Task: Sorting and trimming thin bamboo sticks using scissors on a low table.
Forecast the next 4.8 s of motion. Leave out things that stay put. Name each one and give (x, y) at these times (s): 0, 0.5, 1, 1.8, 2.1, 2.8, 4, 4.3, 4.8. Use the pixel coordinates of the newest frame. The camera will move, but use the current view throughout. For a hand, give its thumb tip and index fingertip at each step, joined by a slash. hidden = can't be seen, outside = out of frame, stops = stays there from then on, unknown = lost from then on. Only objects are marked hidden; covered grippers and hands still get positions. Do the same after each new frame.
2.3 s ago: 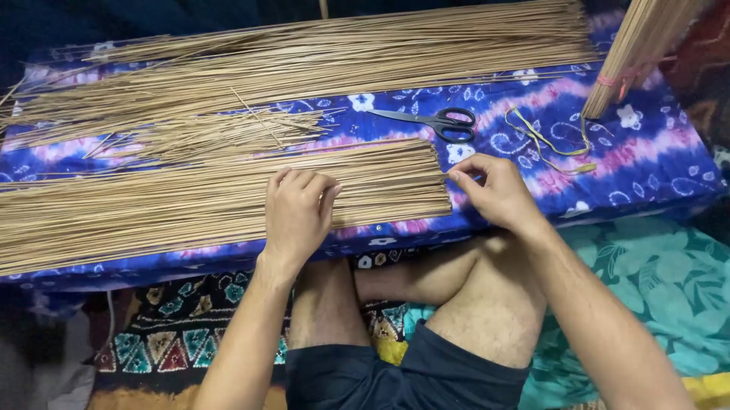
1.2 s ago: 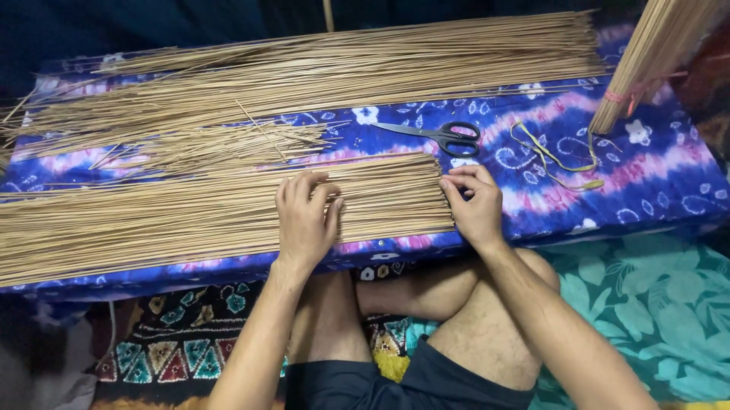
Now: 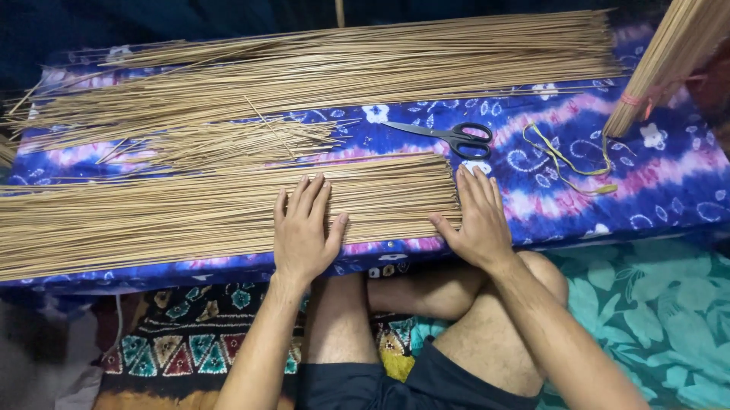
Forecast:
pair of thin bamboo sticks: hidden hidden hidden hidden hidden hidden (348, 176) (255, 212) (214, 207)
left hand: (347, 214)/(329, 185) (322, 203)/(321, 188) (287, 160)/(292, 153) (344, 113)/(349, 103) (357, 106)/(357, 104) (357, 88)/(357, 90) (260, 204)/(281, 191) (335, 201)/(353, 196) (311, 193)/(322, 195)
right hand: (429, 218)/(459, 174) (442, 193)/(453, 162) (451, 156)/(431, 137) (456, 147)/(437, 136) (460, 146)/(440, 137) (443, 147)/(438, 139) (440, 163)/(440, 156) (399, 189)/(395, 184) (450, 178)/(451, 170)

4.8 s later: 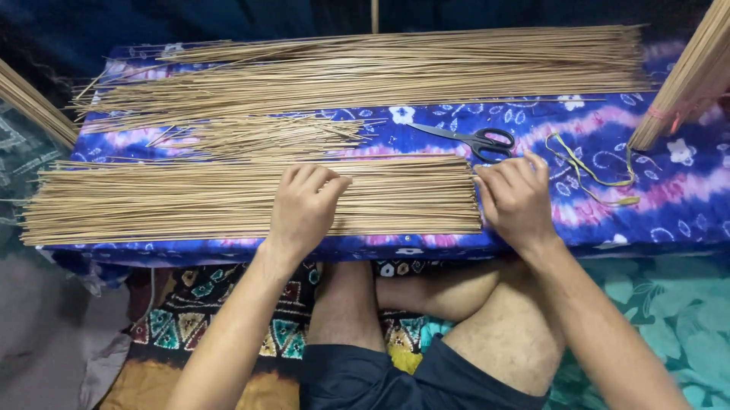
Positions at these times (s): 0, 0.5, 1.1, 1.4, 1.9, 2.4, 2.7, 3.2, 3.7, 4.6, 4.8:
black-handled scissors: (471, 140) (471, 140) (471, 140) (471, 140) (471, 140) (471, 140) (471, 140) (471, 140) (471, 141) (462, 162) (431, 195)
pair of thin bamboo sticks: (245, 188) (245, 184) (256, 187) (259, 187) (258, 190) (257, 190) (254, 196) (246, 240) (225, 265) stops
left hand: (336, 181)/(346, 184) (350, 186)/(364, 187) (365, 200)/(366, 194) (367, 200)/(367, 195) (370, 197)/(366, 192) (371, 196)/(372, 189) (372, 196)/(376, 188) (404, 217)/(403, 211) (400, 218)/(398, 215) (367, 184)/(367, 181) (368, 187)/(363, 182)
right hand: (474, 175)/(476, 167) (477, 183)/(473, 176) (476, 188)/(475, 185) (477, 189)/(475, 186) (475, 190)/(474, 186) (473, 189)/(471, 189) (482, 193)/(483, 191) (466, 201)/(467, 193) (495, 156)/(494, 141) (462, 174)/(469, 199) (441, 206)/(440, 231)

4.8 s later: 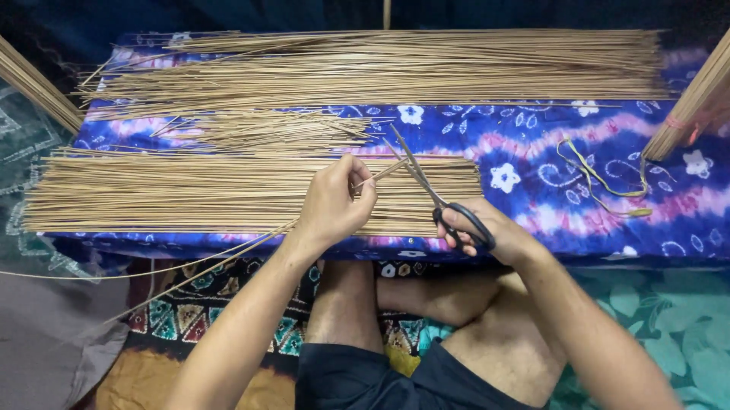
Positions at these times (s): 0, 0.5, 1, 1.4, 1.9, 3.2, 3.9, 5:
black-handled scissors: (435, 198) (427, 198) (431, 197) (461, 183) (499, 143) stops
pair of thin bamboo sticks: (222, 260) (225, 258) (221, 254) (215, 249) (215, 240) (241, 243) (240, 225) (386, 220)
left hand: (371, 187)/(366, 182) (371, 188)/(367, 185) (368, 190)/(366, 187) (376, 194)/(376, 189) (383, 204)/(388, 200) (410, 217)/(411, 216) (383, 224)/(380, 225) (383, 215)/(377, 219)
right hand: (445, 210)/(443, 235) (431, 211)/(433, 234) (438, 209)/(445, 238) (453, 198)/(471, 220) (522, 159)/(524, 145) (441, 224)/(459, 188) (469, 232)/(468, 238) (457, 228)/(452, 227)

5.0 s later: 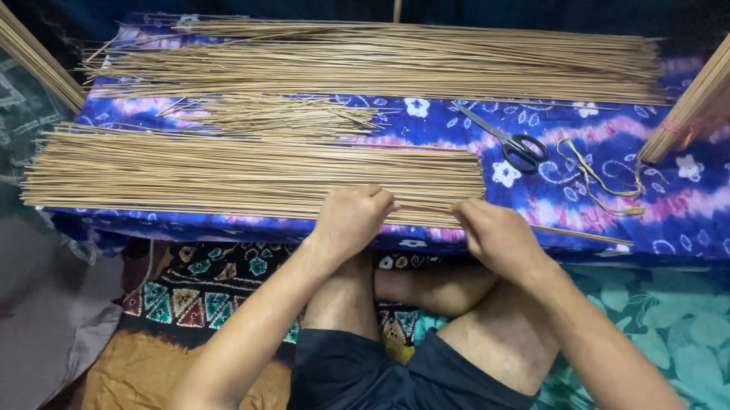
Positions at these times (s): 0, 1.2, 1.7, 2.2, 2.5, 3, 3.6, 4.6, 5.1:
black-handled scissors: (506, 140) (506, 140) (506, 140) (506, 140) (506, 140) (512, 140) (521, 149) (389, 145) (387, 146)
pair of thin bamboo sticks: (394, 208) (506, 253) (461, 229) (417, 235) (396, 223) (379, 210) stops
left hand: (391, 203)/(385, 206) (412, 216)/(404, 218) (359, 177)/(357, 164) (363, 151)/(373, 135) (358, 158)/(368, 150) (361, 168)/(370, 161) (362, 172)/(371, 167) (363, 172)/(376, 169) (363, 175)/(376, 170)
right hand: (463, 219)/(458, 217) (448, 236)/(436, 227) (475, 239)/(460, 238) (442, 262)/(428, 259) (473, 202)/(471, 190) (531, 163)/(535, 154) (533, 165)/(543, 165) (398, 174)/(442, 159) (401, 168)/(438, 155)

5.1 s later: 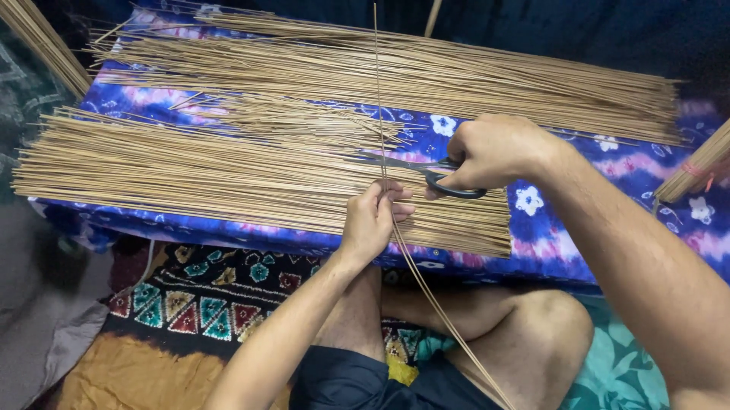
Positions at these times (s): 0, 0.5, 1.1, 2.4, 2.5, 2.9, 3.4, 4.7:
black-handled scissors: (424, 170) (429, 167) (487, 149) (489, 156) stops
pair of thin bamboo sticks: (397, 232) (439, 309) (437, 298) (587, 253) (578, 257) (439, 214) (370, 217) (290, 191)
left hand: (388, 193)/(402, 190) (388, 193)/(400, 191) (377, 186)/(388, 182) (411, 218)/(416, 194) (428, 235)/(423, 225) (351, 202)/(351, 202) (414, 222)/(407, 221) (397, 193)/(394, 192)
right hand: (435, 193)/(471, 183) (443, 189)/(472, 180) (506, 166)/(512, 156) (451, 228)/(451, 231) (445, 233)/(443, 235) (497, 226)/(496, 228) (461, 231)/(463, 233) (509, 214)/(512, 205)

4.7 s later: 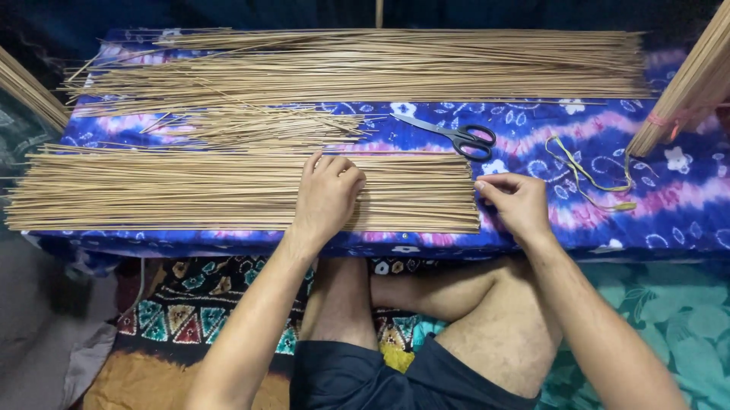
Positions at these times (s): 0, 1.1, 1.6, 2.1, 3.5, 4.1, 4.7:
left hand: (363, 182)/(359, 182) (366, 205)/(355, 170) (365, 206)/(354, 172) (364, 207)/(353, 172) (365, 207)/(356, 171) (366, 207)/(356, 172) (332, 178)/(328, 156)
right hand: (478, 189)/(481, 179) (454, 198)/(479, 160) (449, 196)/(477, 169) (447, 198)/(474, 172) (443, 244)/(486, 197) (445, 253)/(484, 202) (430, 186)/(439, 170)

